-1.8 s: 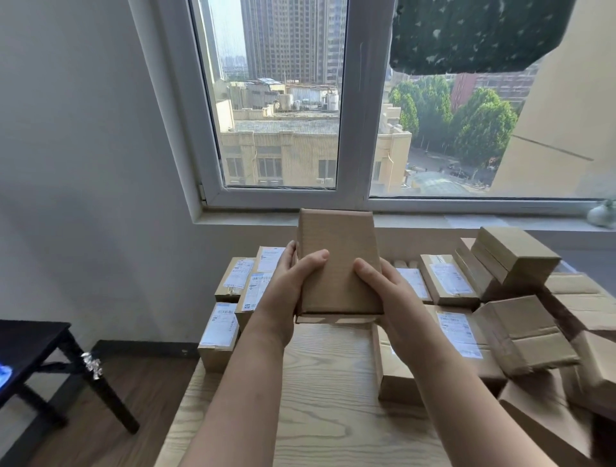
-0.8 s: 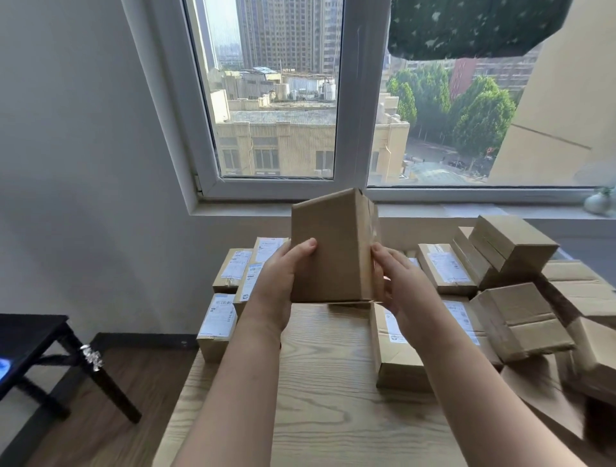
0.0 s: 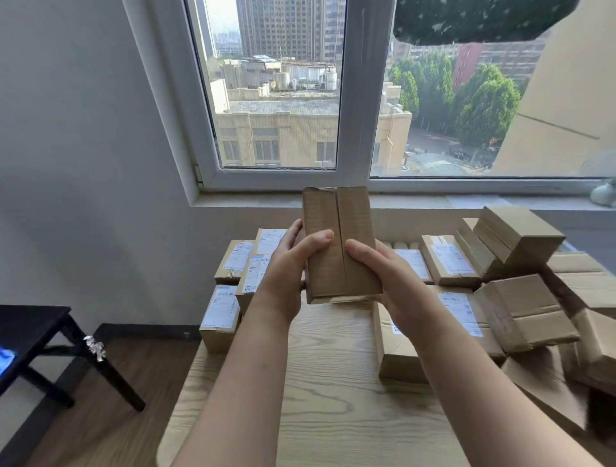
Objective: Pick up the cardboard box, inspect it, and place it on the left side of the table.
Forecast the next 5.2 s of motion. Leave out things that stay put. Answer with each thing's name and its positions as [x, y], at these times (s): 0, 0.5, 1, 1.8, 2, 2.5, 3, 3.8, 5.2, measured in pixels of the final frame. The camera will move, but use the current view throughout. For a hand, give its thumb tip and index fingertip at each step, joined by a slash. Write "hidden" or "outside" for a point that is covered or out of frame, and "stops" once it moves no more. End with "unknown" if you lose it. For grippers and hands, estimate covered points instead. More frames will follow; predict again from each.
cardboard box with red-marked white label: [340, 245] [335, 244] [340, 246] [355, 251] [361, 248] [365, 240] [354, 250] [350, 237] [265, 326]
left hand: [330, 237]/[329, 222] [328, 231]/[330, 227] [303, 243]/[306, 230] [350, 283]/[331, 216] [346, 287]/[328, 212] [350, 281]/[328, 202] [343, 252]/[321, 206] [328, 218]/[337, 225] [246, 334]/[239, 309]
right hand: [346, 243]/[336, 237] [365, 227]/[342, 237] [362, 245]/[372, 238] [386, 209]/[365, 232] [373, 222]/[369, 231] [381, 221]/[374, 222] [386, 220]/[367, 226] [347, 267]/[362, 219] [274, 339]/[277, 320]

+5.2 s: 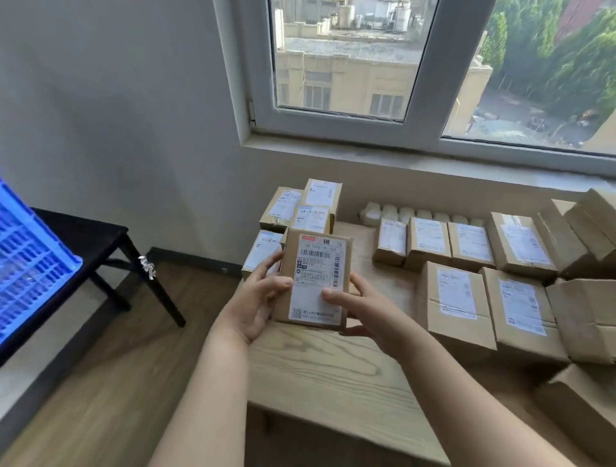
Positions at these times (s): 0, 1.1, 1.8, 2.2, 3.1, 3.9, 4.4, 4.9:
cardboard box with red-marked white label: [314, 279] [253, 318] [247, 315] stops
small narrow cardboard box with white label: [391, 241] [391, 241] [391, 241] [391, 241] [396, 235] [377, 254] [382, 248] [401, 235]
left hand: [296, 285]/[288, 257] [230, 313]/[226, 312] [238, 294]/[249, 289] [339, 281]/[353, 277] [378, 251]/[383, 240] [372, 263]/[363, 262] [379, 247]/[365, 252] [403, 218]/[394, 220]
right hand: [323, 295]/[326, 276] [263, 328]/[278, 315] [296, 314]/[306, 308] [381, 283]/[385, 280] [402, 262]/[406, 248] [397, 268]/[400, 267] [389, 255]/[395, 258] [407, 243]/[409, 234]

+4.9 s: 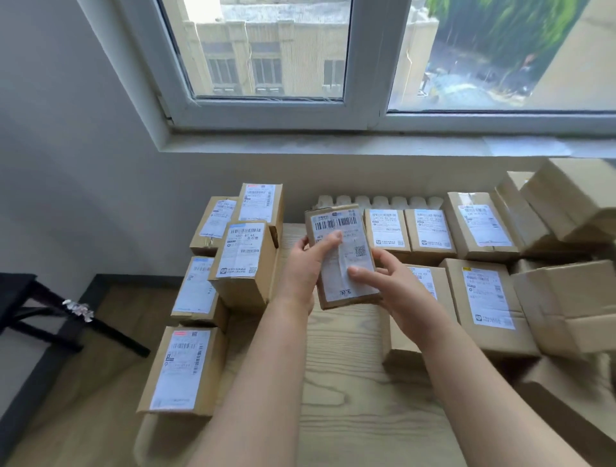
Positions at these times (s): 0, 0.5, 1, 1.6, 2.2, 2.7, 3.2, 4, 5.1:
small narrow cardboard box with white label: [342, 256] [338, 287] [420, 264] [466, 255] [489, 234] [499, 233] [483, 242] [507, 245] [506, 235]
left hand: [340, 237]/[333, 236] [338, 242]/[329, 238] [436, 206]/[392, 194] [479, 203]/[441, 209] [506, 177]/[477, 180] [519, 178]/[496, 187] [491, 196]/[465, 205] [537, 213]/[495, 204] [535, 243]/[485, 185]
right hand: [346, 274]/[353, 251] [340, 324]/[356, 259] [454, 313]/[451, 228] [519, 306]/[509, 226] [561, 258]/[527, 202] [558, 258]/[528, 202] [508, 285]/[528, 214] [588, 240]/[564, 213] [599, 231]/[553, 213]

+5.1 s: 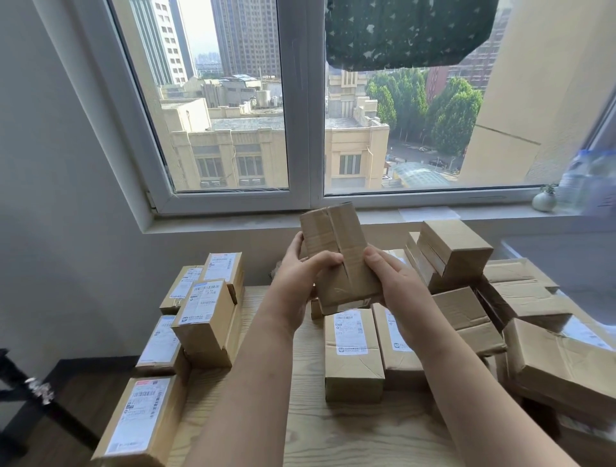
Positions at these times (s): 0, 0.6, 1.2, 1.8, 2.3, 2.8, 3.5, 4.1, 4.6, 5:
small narrow cardboard box with white label: [341, 259] [338, 256] [333, 257] [331, 254] [334, 254] [333, 261] [337, 266] [347, 278] stops
left hand: [343, 259]/[327, 233] [335, 235]/[336, 237] [331, 236]/[336, 236] [326, 237]/[321, 236] [320, 236]/[308, 220] [319, 247]/[324, 235] [331, 264]/[319, 238] [345, 287]/[333, 243] [349, 284]/[346, 240] [341, 273]/[342, 243]
right hand: [365, 249]/[352, 244] [344, 264]/[350, 234] [338, 267]/[341, 235] [334, 278]/[352, 239] [337, 285]/[354, 234] [330, 294]/[348, 238] [347, 271]/[348, 241] [356, 281]/[373, 216] [357, 285]/[359, 234] [356, 276]/[372, 217]

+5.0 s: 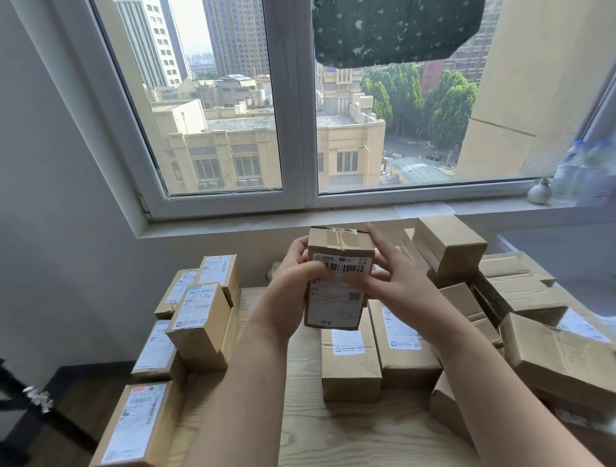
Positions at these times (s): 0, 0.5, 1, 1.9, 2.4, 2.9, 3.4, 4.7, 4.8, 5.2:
small narrow cardboard box with white label: [338, 278] [348, 276] [348, 273] [306, 276] [231, 265] [216, 250] [215, 260] stops
cardboard box with blue-marked white label: [307, 312] [307, 312] [307, 312] [307, 312] [307, 312] [307, 312] [307, 312] [310, 258] [311, 259] [301, 264]
left hand: [329, 274]/[332, 244] [343, 245]/[343, 248] [335, 246]/[338, 250] [292, 273]/[277, 275] [213, 259]/[213, 264] [200, 252]/[205, 253] [202, 261]/[206, 262] [309, 297]/[305, 295] [309, 297]/[308, 299] [300, 295]/[305, 301]
right hand: [344, 277]/[360, 217] [360, 244]/[351, 247] [356, 246]/[353, 249] [312, 267]/[319, 263] [232, 268]/[243, 269] [216, 257]/[221, 257] [219, 265]/[220, 268] [337, 291]/[341, 284] [337, 292]/[338, 287] [325, 294]/[326, 298]

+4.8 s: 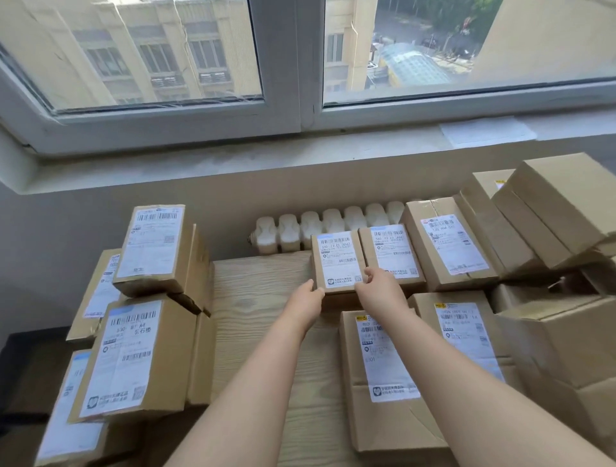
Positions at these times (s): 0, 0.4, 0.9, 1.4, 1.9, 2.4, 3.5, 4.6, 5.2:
cardboard box with blue-marked white label: [339, 266] [321, 275] [315, 252] [310, 318] [284, 390] [266, 466] outside [381, 415] [385, 425]
left hand: [320, 291]/[316, 286] [307, 288]/[314, 294] [274, 265]/[280, 263] [305, 359]/[281, 319] outside/[251, 395] outside unknown
right hand: [365, 283]/[363, 270] [344, 284]/[345, 287] [332, 252]/[343, 250] [345, 373]/[346, 306] outside/[304, 393] outside unknown

